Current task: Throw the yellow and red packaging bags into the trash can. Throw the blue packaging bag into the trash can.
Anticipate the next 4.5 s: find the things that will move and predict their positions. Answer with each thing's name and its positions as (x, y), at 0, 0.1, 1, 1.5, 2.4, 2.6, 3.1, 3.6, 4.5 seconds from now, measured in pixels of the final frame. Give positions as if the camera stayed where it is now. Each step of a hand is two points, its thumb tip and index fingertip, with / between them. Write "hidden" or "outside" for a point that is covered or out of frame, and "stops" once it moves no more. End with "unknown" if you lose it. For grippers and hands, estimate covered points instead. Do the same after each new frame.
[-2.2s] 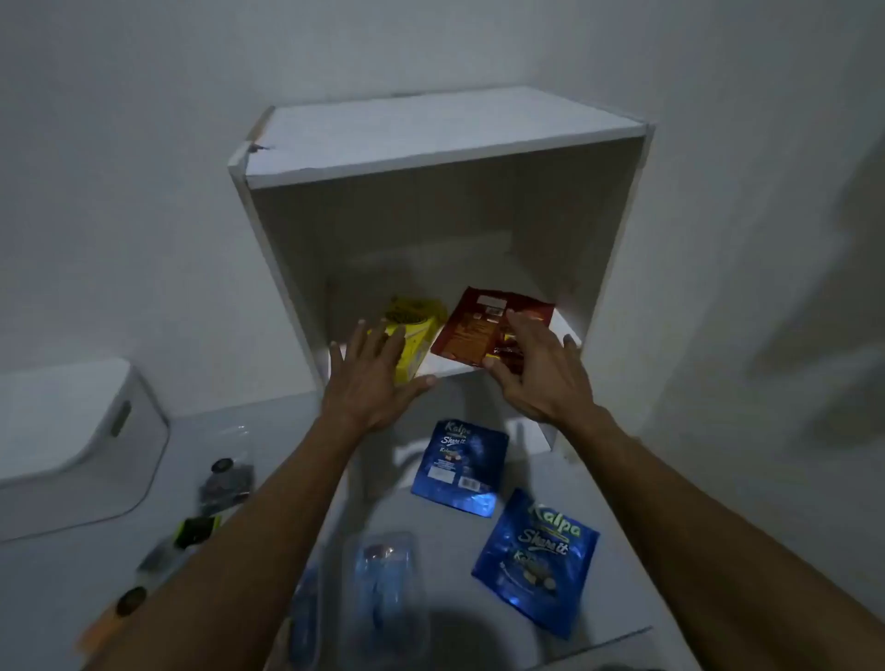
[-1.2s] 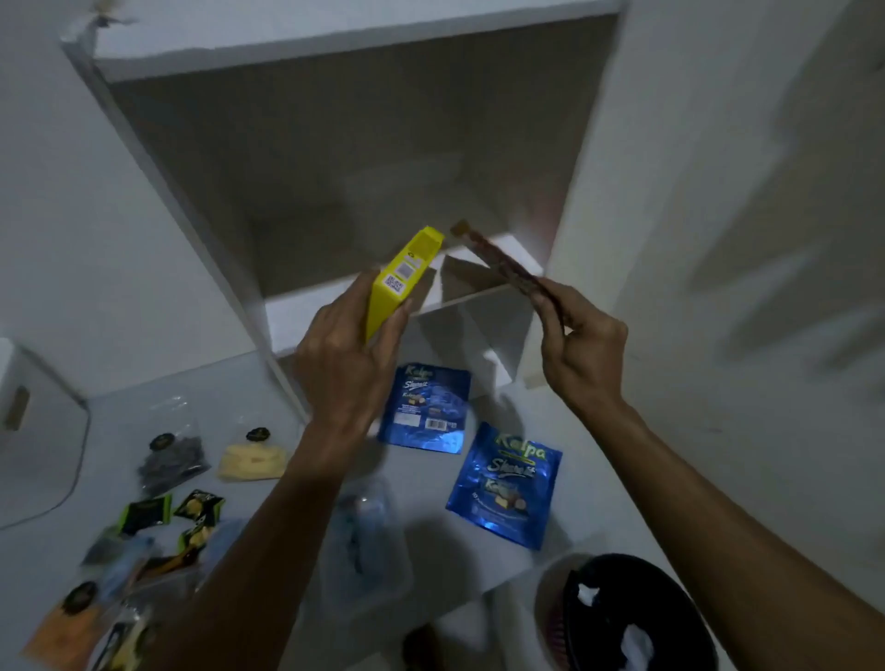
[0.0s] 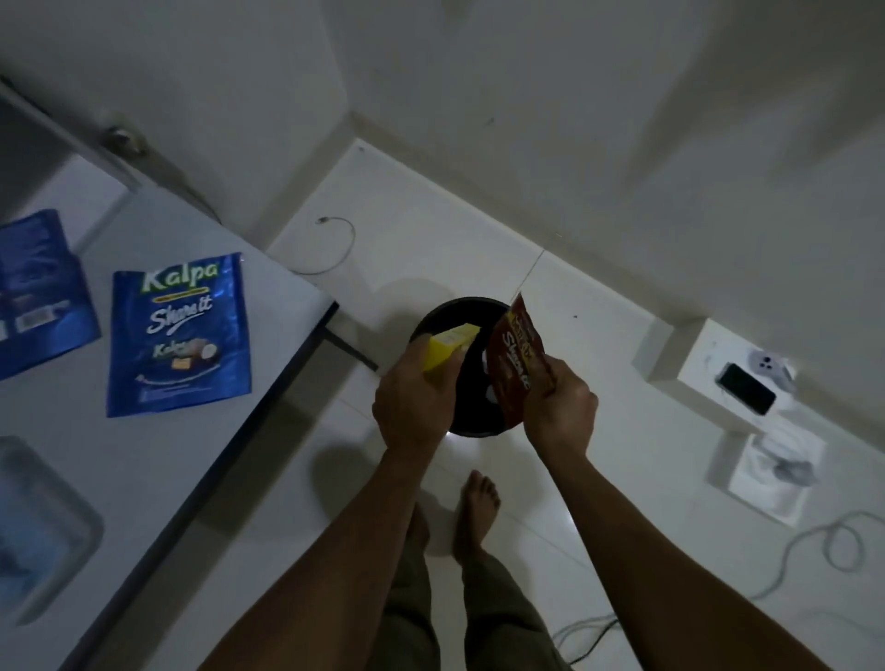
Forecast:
yellow snack package: (449, 344) (457, 349) (451, 369) stops
red snack pouch: (516, 360) (508, 358) (478, 383) stops
blue Kalpa pouch with barcode: (39, 293) (39, 293) (39, 293) (39, 293) (58, 300) (72, 299) (51, 307) (123, 267) (451, 376)
blue Kalpa pouch: (180, 333) (180, 333) (180, 333) (180, 333) (218, 339) (229, 342) (225, 349) (385, 321) (548, 386)
left hand: (464, 350)/(431, 336) (475, 348)/(428, 321) (135, 482)/(84, 449) outside outside (9, 323)/outside outside outside (453, 374)/(444, 382)
right hand: (543, 363)/(536, 358) (536, 352)/(540, 341) (337, 353)/(352, 323) (139, 374)/(184, 332) (175, 289)/(233, 249) (176, 288)/(224, 259) (163, 295)/(192, 305) (323, 325)/(364, 344) (597, 388)/(592, 396)

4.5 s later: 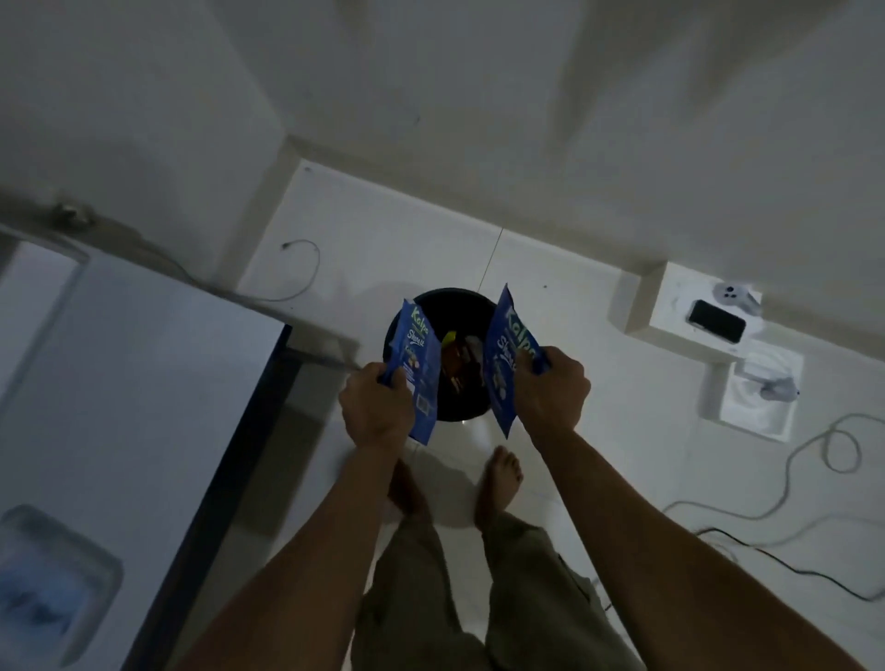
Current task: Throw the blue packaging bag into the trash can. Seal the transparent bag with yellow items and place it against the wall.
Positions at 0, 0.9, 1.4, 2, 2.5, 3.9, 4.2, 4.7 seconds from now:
blue Kalpa pouch with barcode: (416, 368) (444, 369) (444, 369) hidden hidden hidden hidden hidden
blue Kalpa pouch: (509, 358) (471, 361) (471, 361) hidden hidden hidden hidden hidden
left hand: (402, 366)/(397, 376) (338, 316)/(308, 314) (58, 528)/(19, 519) outside outside outside outside outside
right hand: (529, 351)/(528, 359) (439, 286)/(457, 272) (198, 330)/(225, 286) outside outside outside outside outside

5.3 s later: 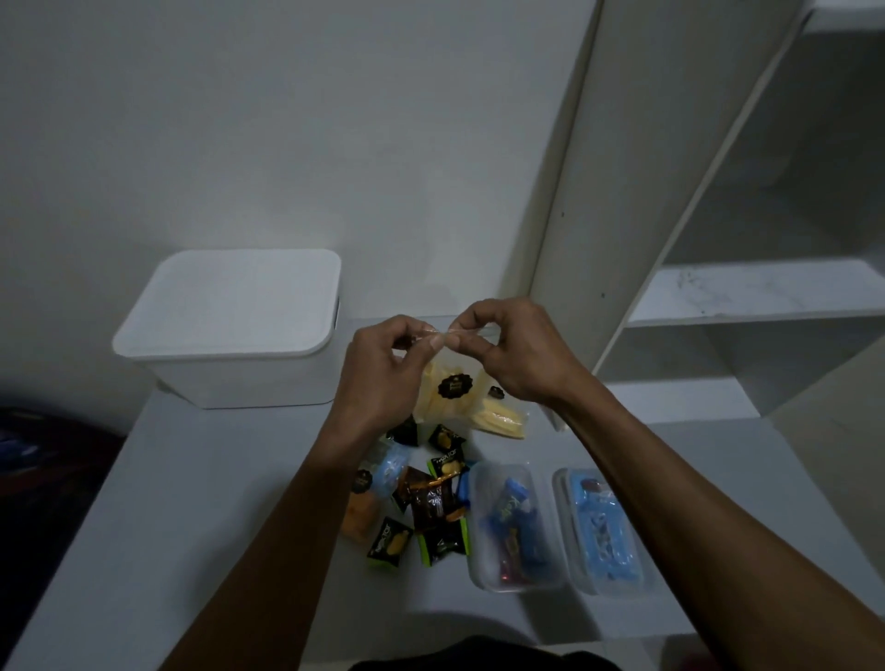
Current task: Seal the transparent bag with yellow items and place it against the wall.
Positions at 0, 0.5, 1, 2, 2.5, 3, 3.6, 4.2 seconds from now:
clear bag of yellow sticks: (451, 383) (450, 374) (455, 379) (470, 386) (469, 392) (449, 390) (439, 391) (426, 405)
left hand: (436, 332)/(441, 336) (425, 326)/(430, 327) (429, 325)/(434, 326) (463, 337)/(465, 334) (434, 332)/(444, 333) (440, 313)/(432, 334) (431, 336)/(437, 358) (410, 340)/(419, 354)
right hand: (445, 332)/(448, 337) (453, 327)/(461, 331) (483, 325)/(484, 328) (475, 335)/(478, 339) (489, 327)/(481, 338) (460, 333)/(463, 347) (459, 355)/(457, 369) (443, 364)/(445, 370)

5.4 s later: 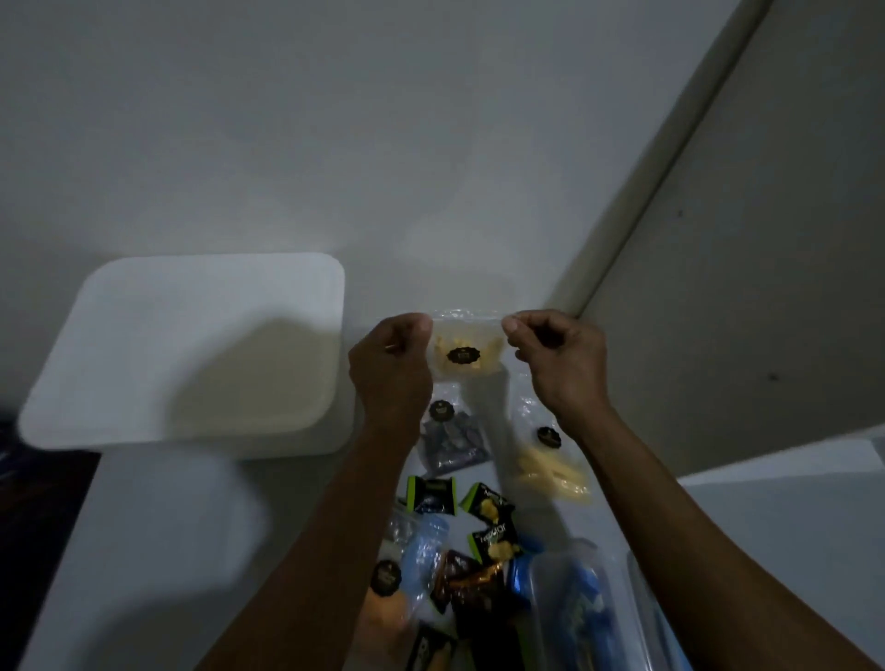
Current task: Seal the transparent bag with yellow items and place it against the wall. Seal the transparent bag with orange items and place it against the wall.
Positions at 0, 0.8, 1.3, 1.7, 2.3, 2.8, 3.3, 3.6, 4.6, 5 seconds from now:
clear bag of yellow sticks: (465, 347) (437, 307) stops
clear bag of orange snacks: (386, 595) (386, 595) (386, 595) (386, 595) (397, 571) (399, 559) (384, 586) (369, 594) (365, 567) (374, 567)
left hand: (423, 318)/(427, 317) (407, 287)/(398, 295) (412, 338)/(411, 348) (380, 536)/(349, 521) (366, 580)/(367, 584) (310, 553)/(321, 548) (288, 577)/(302, 611) (268, 583)/(281, 618) (282, 546)/(290, 564) (276, 543)/(289, 554)
right hand: (509, 319)/(508, 321) (462, 289)/(473, 290) (467, 350)/(481, 346) (425, 543)/(437, 516) (415, 550)/(415, 542) (410, 543)/(414, 512) (344, 593)/(353, 575) (323, 588)/(343, 571) (391, 579)/(409, 572) (404, 580)/(437, 568)

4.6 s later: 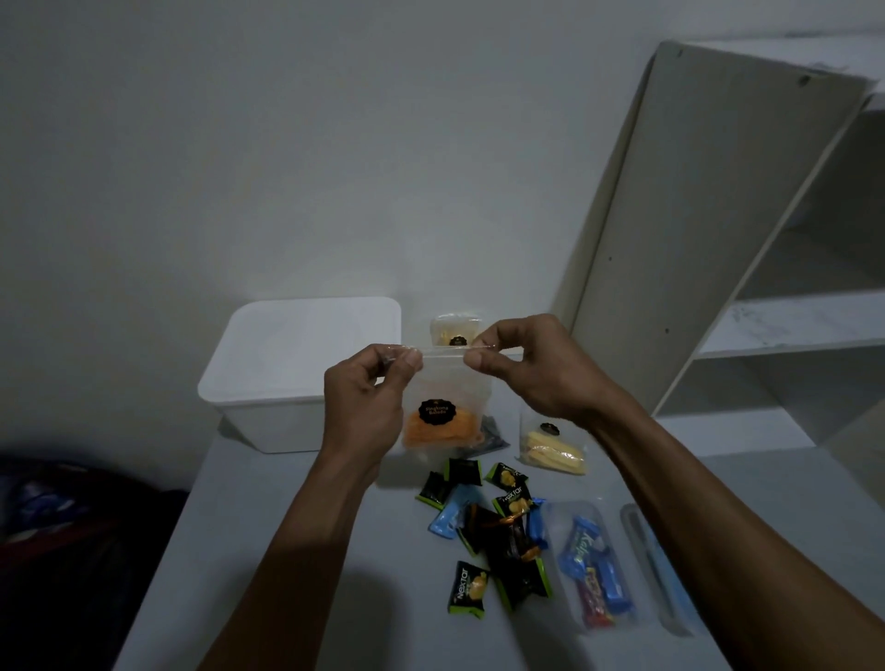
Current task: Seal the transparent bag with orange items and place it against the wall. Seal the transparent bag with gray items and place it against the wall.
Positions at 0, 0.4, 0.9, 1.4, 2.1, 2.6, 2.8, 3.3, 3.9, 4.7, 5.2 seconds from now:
clear bag of orange snacks: (441, 404) (447, 399) (454, 397) (448, 415) (436, 427) (441, 428) (457, 430) (485, 409) (529, 328) (528, 320) (522, 316)
left hand: (414, 354)/(418, 361) (414, 348)/(419, 353) (400, 341)/(409, 347) (430, 336)/(423, 345) (428, 364)/(437, 381) (419, 363)/(422, 382) (434, 360)/(435, 349) (457, 357)/(459, 358) (504, 314)/(502, 314) (509, 314)/(505, 318) (452, 368)/(438, 375)
right hand: (465, 353)/(471, 361) (472, 347)/(484, 353) (500, 330)/(494, 347) (462, 357)/(470, 376) (449, 380)/(447, 388) (465, 384)/(466, 400) (491, 380)/(490, 393) (530, 374)/(530, 383) (554, 312)/(555, 317) (547, 318)/(549, 319) (516, 366)/(515, 356)

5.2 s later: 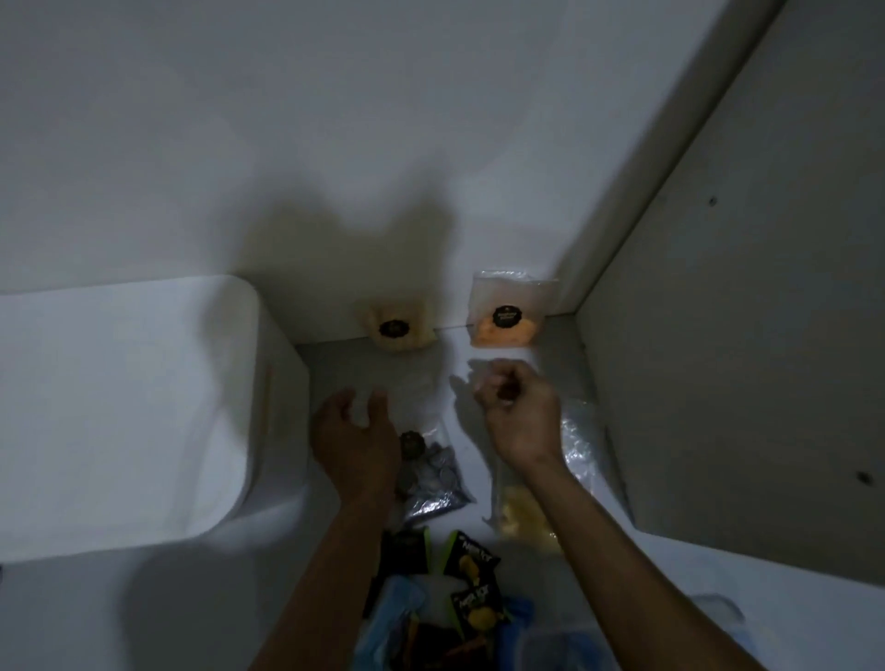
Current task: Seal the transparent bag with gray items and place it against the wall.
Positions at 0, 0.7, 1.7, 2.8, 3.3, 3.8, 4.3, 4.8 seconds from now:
clear bag of gray snacks: (426, 468) (418, 462) outside hidden outside outside hidden outside
left hand: (378, 391)/(358, 397) (376, 456)/(385, 463) unknown
right hand: (488, 385)/(488, 372) (446, 438)/(454, 413) unknown

